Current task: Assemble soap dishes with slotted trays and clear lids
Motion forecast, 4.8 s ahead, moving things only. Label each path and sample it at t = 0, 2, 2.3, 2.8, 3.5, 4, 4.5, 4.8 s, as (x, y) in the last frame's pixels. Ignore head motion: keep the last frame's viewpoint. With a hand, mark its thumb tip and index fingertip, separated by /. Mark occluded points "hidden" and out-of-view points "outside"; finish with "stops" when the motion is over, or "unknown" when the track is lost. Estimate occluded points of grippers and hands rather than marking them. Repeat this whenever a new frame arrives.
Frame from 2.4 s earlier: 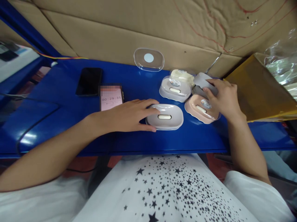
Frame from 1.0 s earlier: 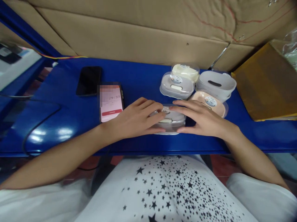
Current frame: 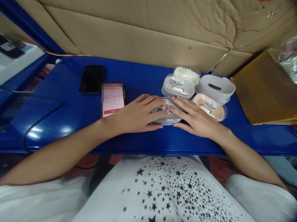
grey slotted soap dish with cream base: (165, 113) (149, 89) (148, 87) (146, 86) stops
clear lid with sticker: (165, 109) (148, 84) (147, 83) (146, 82) stops
cream soap dish base: (187, 76) hidden (187, 77) (164, 123) (167, 119) stops
clear lid with sticker: (187, 73) hidden (188, 72) (166, 114) (180, 92) stops
grey slotted tray: (216, 86) (216, 86) (216, 86) (216, 86) (218, 87) (209, 86) (166, 115) (166, 115)
left hand: (161, 123)/(164, 115) (146, 98)/(148, 87) (147, 98)/(148, 86) (151, 99)/(157, 91) (161, 130)/(161, 126) (159, 128)/(163, 123) (159, 127)/(163, 116) (159, 129)/(161, 120)

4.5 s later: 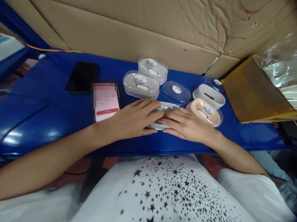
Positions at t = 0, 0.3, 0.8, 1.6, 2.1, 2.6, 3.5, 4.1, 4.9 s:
cream soap dish base: (163, 120) (163, 121) (165, 123) (164, 121) (164, 117) (164, 116) (183, 88) (183, 76) (183, 76)
clear lid with sticker: (176, 92) (176, 92) (179, 94) (164, 117) (163, 112) (163, 111) (184, 83) (184, 71) (184, 71)
grey slotted tray: (164, 115) (164, 115) (165, 122) (164, 120) (163, 116) (163, 115) (183, 86) (183, 74) (183, 74)
grey slotted tray: (209, 96) (209, 96) (209, 96) (209, 96) (209, 96) (209, 96) (209, 96) (212, 90) (212, 83)
left hand: (156, 127)/(160, 116) (156, 130)/(158, 120) (155, 133)/(155, 127) (157, 129)/(168, 109) (161, 127)/(168, 104) (160, 126)/(167, 104) (158, 122)/(168, 111) (158, 123)/(167, 114) (158, 123)/(166, 115)
right hand: (164, 131)/(156, 123) (164, 133)/(156, 124) (178, 107)/(181, 94) (170, 132)/(168, 114) (170, 129)/(164, 110) (172, 128)/(162, 110) (189, 94)/(188, 85) (208, 89)/(208, 89) (218, 71)/(209, 80)

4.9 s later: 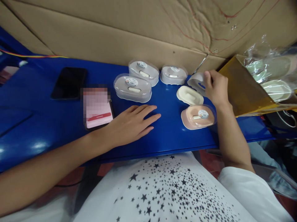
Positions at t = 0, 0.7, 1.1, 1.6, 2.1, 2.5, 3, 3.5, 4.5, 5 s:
grey slotted tray: (200, 83) (168, 108) (168, 108) (196, 85) (193, 89) (191, 91) (173, 103) (173, 102) (182, 92) (182, 92)
cream soap dish base: (190, 96) (190, 96) (190, 96) (190, 96) (190, 96) (190, 96) (172, 109) (172, 107) (155, 121) (146, 122)
pink slotted tray: (198, 117) (198, 117) (198, 117) (198, 117) (198, 117) (198, 117) (198, 117) (198, 117) (195, 131) (178, 115)
clear lid with sticker: (201, 115) (201, 115) (201, 115) (201, 115) (201, 115) (201, 115) (201, 115) (201, 115) (197, 129) (182, 109)
left hand: (152, 124)/(159, 116) (154, 126)/(155, 117) (153, 123)/(159, 115) (154, 122)/(160, 114) (153, 121)/(158, 116) (153, 122)/(157, 117) (156, 133)/(166, 120) (158, 132)/(166, 117) (154, 133)/(147, 132) (156, 137)/(165, 125)
right hand: (206, 71)/(199, 80) (163, 128)/(158, 120) (169, 121)/(164, 116) (193, 94)/(191, 87) (189, 95)/(186, 92) (183, 100)/(180, 101) (173, 118)/(164, 117) (175, 111)/(168, 107) (201, 139)/(182, 120) (182, 127)/(173, 99)

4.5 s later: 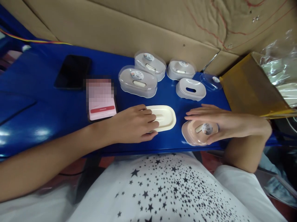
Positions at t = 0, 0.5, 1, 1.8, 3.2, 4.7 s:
grey slotted tray: (191, 89) (191, 89) (191, 89) (191, 89) (190, 88) (169, 120)
cream soap dish base: (159, 118) (150, 118) (145, 118) (145, 119) (136, 107) (128, 109)
pink slotted tray: (200, 131) (184, 113) (182, 115) (197, 82) (205, 86) (204, 88)
clear lid with sticker: (204, 129) (191, 108) (196, 89) (216, 111) stops
cream soap dish base: hidden (183, 116) (181, 115) (181, 115) (181, 115) (168, 122)
left hand: (158, 130)/(150, 128) (159, 134)/(169, 122) (158, 131)/(168, 120) (155, 130)/(164, 116) (140, 117)/(137, 106) (159, 133)/(160, 127)
right hand: (206, 140)/(188, 119) (187, 126)/(180, 96) (191, 105)/(187, 93) (200, 90)/(195, 84) (180, 107)/(176, 97) (204, 88)/(204, 80)

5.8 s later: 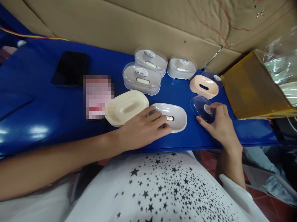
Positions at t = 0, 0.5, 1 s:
grey slotted tray: (168, 118) (167, 118) (182, 90)
cream soap dish base: (127, 108) (131, 106) (134, 107)
clear lid with sticker: (203, 109) (170, 114) (187, 86)
cream soap dish base: (168, 119) (167, 118) (181, 92)
left hand: (161, 126)/(163, 127) (148, 124)/(152, 103) (143, 124)/(149, 112)
right hand: (198, 118)/(207, 106) (174, 133)/(165, 114) (191, 100)/(193, 81)

